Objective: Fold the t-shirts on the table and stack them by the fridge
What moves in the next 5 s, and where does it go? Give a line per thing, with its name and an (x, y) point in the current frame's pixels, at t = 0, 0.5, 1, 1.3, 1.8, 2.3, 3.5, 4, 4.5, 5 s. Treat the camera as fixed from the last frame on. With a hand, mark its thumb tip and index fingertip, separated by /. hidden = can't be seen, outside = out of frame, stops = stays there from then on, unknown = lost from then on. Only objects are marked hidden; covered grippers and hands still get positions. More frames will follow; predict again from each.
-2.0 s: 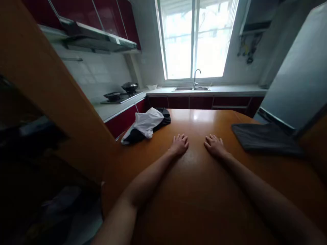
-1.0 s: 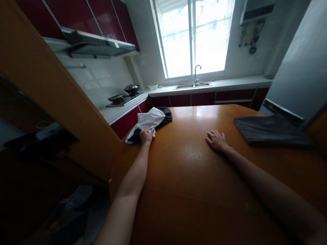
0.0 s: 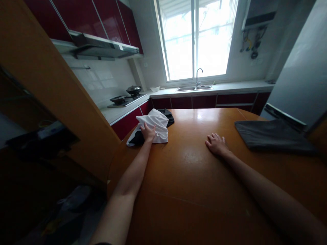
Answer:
white t-shirt: (155, 125) (155, 121) (171, 124) (173, 126) (175, 128) (191, 129) (194, 147) (190, 151) (192, 157) (194, 166)
left hand: (155, 125)/(146, 122) (156, 111)/(154, 110) (210, 135)/(214, 132) (192, 138)/(198, 134) (155, 134)/(155, 127) (157, 134)/(159, 131) (153, 137)/(158, 141) (163, 130)/(163, 127) (183, 142)/(188, 140) (181, 155)/(173, 155)
right hand: (206, 140)/(208, 136) (206, 140)/(208, 136) (221, 132)/(220, 128) (213, 132)/(210, 129) (202, 142)/(200, 143) (227, 139)/(223, 134) (241, 126)/(243, 131) (238, 127)/(240, 132) (207, 166)/(203, 162) (213, 153)/(213, 155)

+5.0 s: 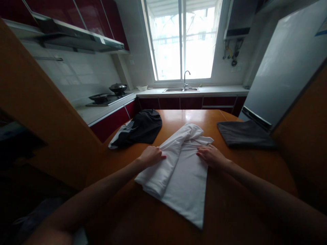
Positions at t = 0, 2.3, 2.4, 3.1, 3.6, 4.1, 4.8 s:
white t-shirt: (179, 167) (182, 132) (183, 132) (182, 148) (183, 152) (182, 145) (184, 134)
left hand: (167, 157)/(160, 158) (156, 128)/(158, 124) (155, 128)/(158, 124) (132, 161)/(134, 161) (158, 138)/(161, 136) (163, 126)/(160, 125) (172, 137)/(176, 137)
right hand: (197, 153)/(198, 155) (202, 130)/(203, 131) (203, 130)/(203, 130) (220, 170)/(218, 172) (210, 141)/(208, 138) (201, 129)/(205, 126) (196, 133)/(194, 132)

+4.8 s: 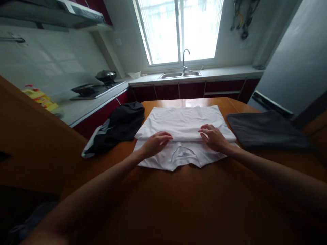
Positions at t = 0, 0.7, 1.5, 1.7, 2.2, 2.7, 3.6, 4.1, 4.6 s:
white t-shirt: (185, 134) (179, 139) (186, 154) (185, 151) (185, 146) (184, 144) (182, 154) (182, 163) (183, 166)
left hand: (170, 140)/(175, 139) (187, 208)/(201, 187) (166, 133)/(167, 127) (158, 122)/(156, 118) (161, 113)/(158, 111) (162, 110)/(157, 108) (153, 174)/(156, 172) (92, 158)/(95, 156) (109, 169)/(114, 156)
right hand: (201, 132)/(198, 130) (193, 120)/(196, 115) unknown

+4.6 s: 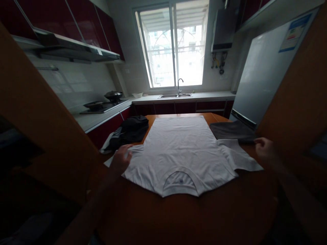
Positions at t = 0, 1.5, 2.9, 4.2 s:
left hand: (131, 152)/(133, 146) (159, 154)/(155, 147) (173, 178)/(173, 159) (116, 162)/(111, 164)
right hand: (250, 144)/(248, 145) (202, 152)/(204, 145) (183, 180)/(178, 168) unknown

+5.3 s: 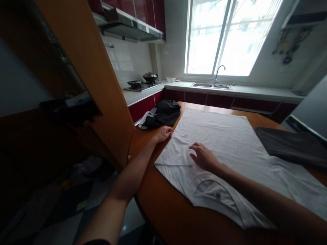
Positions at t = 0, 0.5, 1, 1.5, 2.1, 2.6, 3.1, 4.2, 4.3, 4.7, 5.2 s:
left hand: (172, 133)/(174, 132) (171, 135)/(170, 135) (175, 139)/(175, 136) (176, 141)/(177, 138) (175, 136)/(178, 133) (183, 169)/(189, 156) (178, 135)/(182, 134) (188, 145)/(190, 138) (189, 143)/(191, 136) (189, 136)/(191, 134) (189, 134)/(189, 132)
right hand: (191, 153)/(188, 148) (182, 133)/(182, 134) (189, 134)/(192, 132) (192, 154)/(189, 149) (197, 155)/(196, 153) (187, 134)/(187, 134) (188, 135)/(185, 134) (187, 197)/(178, 174) (187, 205)/(177, 180) (185, 210)/(176, 180) (185, 209)/(176, 180)

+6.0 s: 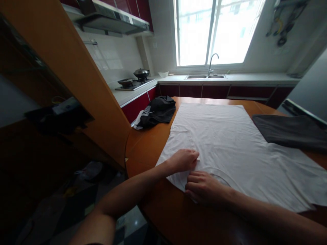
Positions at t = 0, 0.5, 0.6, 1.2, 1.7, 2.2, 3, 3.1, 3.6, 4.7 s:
left hand: (196, 161)/(195, 162) (186, 139)/(187, 138) (181, 137)/(183, 132) (179, 145)/(178, 136) (184, 158)/(186, 145) (191, 163)/(194, 149) (237, 169)/(242, 159) (237, 169)/(242, 158) (237, 168)/(242, 158) (236, 166)/(240, 157)
right hand: (187, 192)/(191, 195) (187, 182)/(185, 182) (188, 174)/(184, 166) (187, 173)/(188, 159) (216, 149)/(209, 142) (229, 167)/(224, 153) (255, 152)/(247, 148) (256, 152)/(247, 148) (278, 146)/(268, 143) (310, 155)/(309, 156)

